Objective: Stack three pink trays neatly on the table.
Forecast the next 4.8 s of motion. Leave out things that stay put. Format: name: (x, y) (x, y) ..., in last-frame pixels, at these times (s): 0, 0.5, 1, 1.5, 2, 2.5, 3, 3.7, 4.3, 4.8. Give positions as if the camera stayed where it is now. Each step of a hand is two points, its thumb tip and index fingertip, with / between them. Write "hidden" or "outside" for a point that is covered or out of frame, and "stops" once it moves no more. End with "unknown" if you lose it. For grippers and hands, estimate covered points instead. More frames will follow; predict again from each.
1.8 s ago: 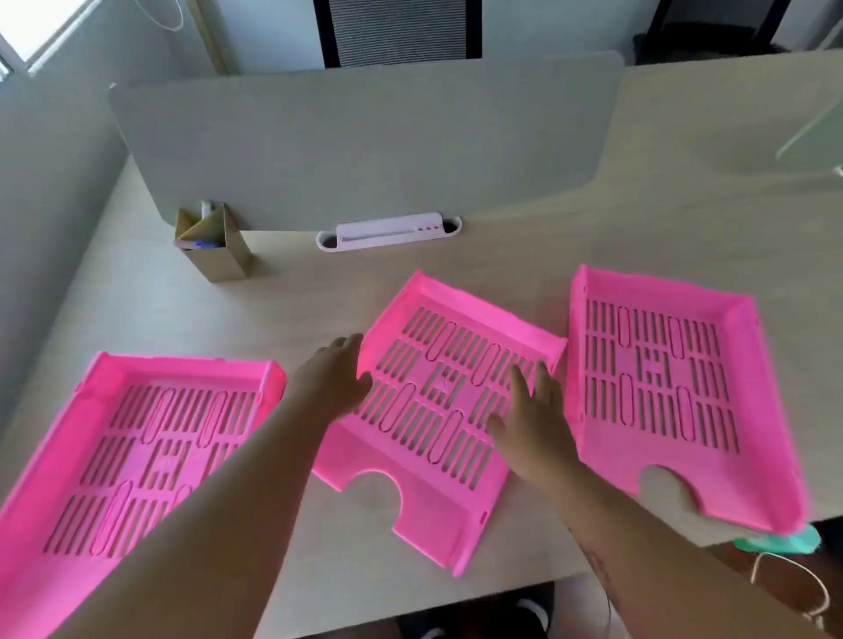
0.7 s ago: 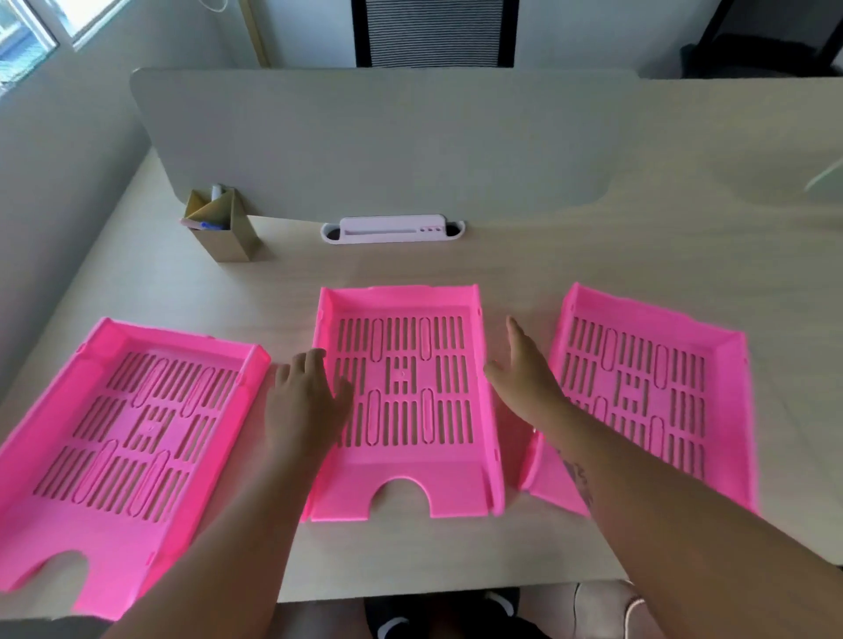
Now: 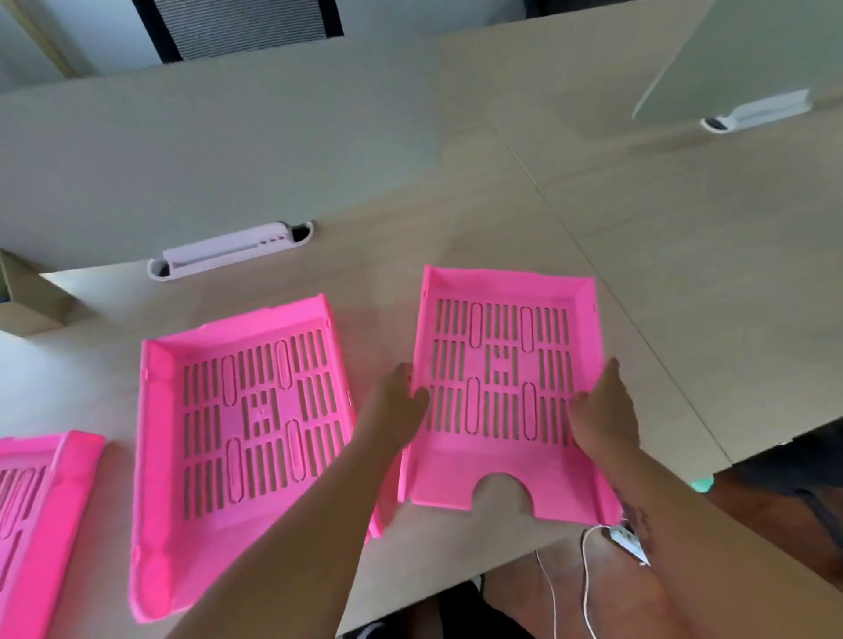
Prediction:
pink slotted plastic tray: (502, 375) (446, 340) (238, 419) (239, 420) (236, 417) (245, 407) stops
pink slotted plastic tray: (26, 520) (26, 520) (26, 520) (26, 520) (26, 520) (26, 520) (33, 546) (52, 458) (251, 365) (255, 372)
left hand: (416, 390)/(415, 375) (336, 353)/(341, 363) (99, 478)/(114, 487) (107, 472)/(128, 470) (101, 465)/(126, 468) outside outside outside (23, 511)/(13, 548) (54, 512)/(57, 539)
right hand: (584, 394)/(605, 362) (553, 345)/(549, 328) (340, 395)/(341, 370) (334, 391)/(342, 362) (321, 386)/(339, 343) outside/(1, 464) outside/(23, 583) (17, 506)/(31, 499) (324, 381)/(325, 373) (316, 368)/(319, 353)

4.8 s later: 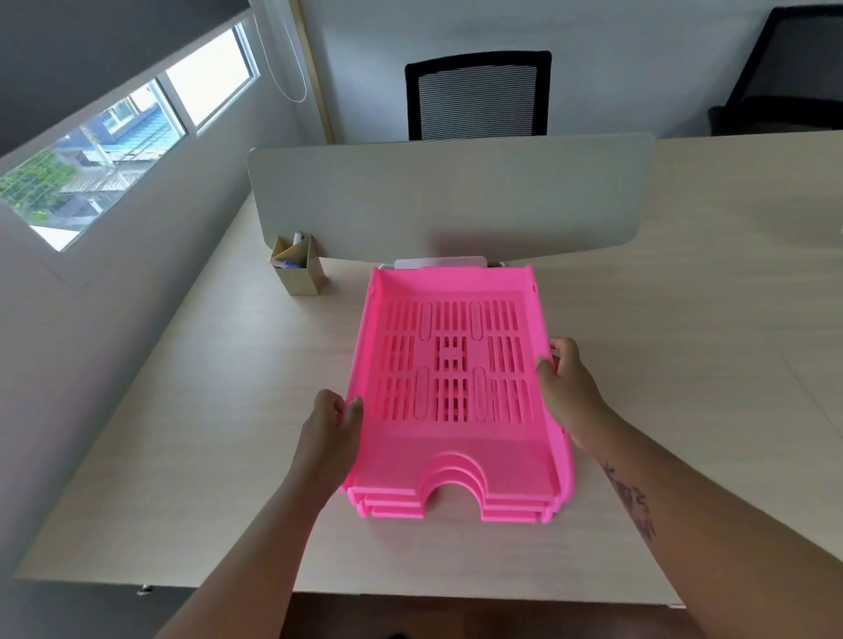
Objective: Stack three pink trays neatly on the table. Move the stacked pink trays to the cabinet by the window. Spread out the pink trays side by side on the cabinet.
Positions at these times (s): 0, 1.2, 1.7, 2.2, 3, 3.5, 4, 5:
pink slotted plastic tray: (452, 399) (444, 399) (448, 397) (417, 378) hidden hidden hidden hidden
pink slotted plastic tray: (452, 379) (447, 378) (452, 377) (418, 348) outside hidden hidden hidden
pink slotted plastic tray: (452, 361) (442, 364) (445, 363) (408, 333) hidden hidden hidden hidden
left hand: (353, 397)/(349, 416) (328, 399)/(384, 413) (374, 456)/(382, 444) (323, 429)/(349, 421) unknown
right hand: (542, 356)/(540, 349) (556, 375)/(521, 397) (526, 453)/(522, 444) (509, 412)/(493, 405) unknown

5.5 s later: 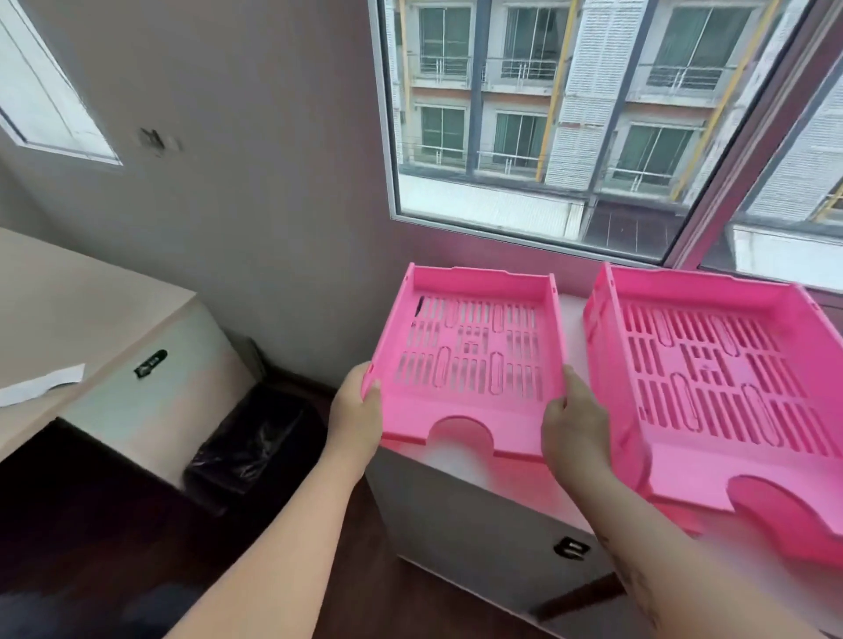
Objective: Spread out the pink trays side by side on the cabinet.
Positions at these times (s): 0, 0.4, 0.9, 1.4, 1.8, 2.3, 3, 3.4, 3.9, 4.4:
pink slotted plastic tray: (685, 415) (685, 415) (685, 415) (685, 415) (685, 415) (685, 415) (685, 415) (707, 397) (718, 385) (718, 388)
pink slotted plastic tray: (707, 373) (707, 373) (707, 373) (690, 373) (764, 371) outside outside outside outside outside
left hand: (373, 384)/(383, 364) (389, 365)/(370, 340) (634, 367)/(600, 332) (614, 383)/(598, 372) (669, 373)/(673, 379) outside outside/(812, 461) outside/(805, 443) outside/(785, 429) (639, 430)/(585, 375)
right hand: (565, 402)/(569, 359) (547, 377)/(565, 343) outside outside outside outside outside outside outside (817, 475)/outside

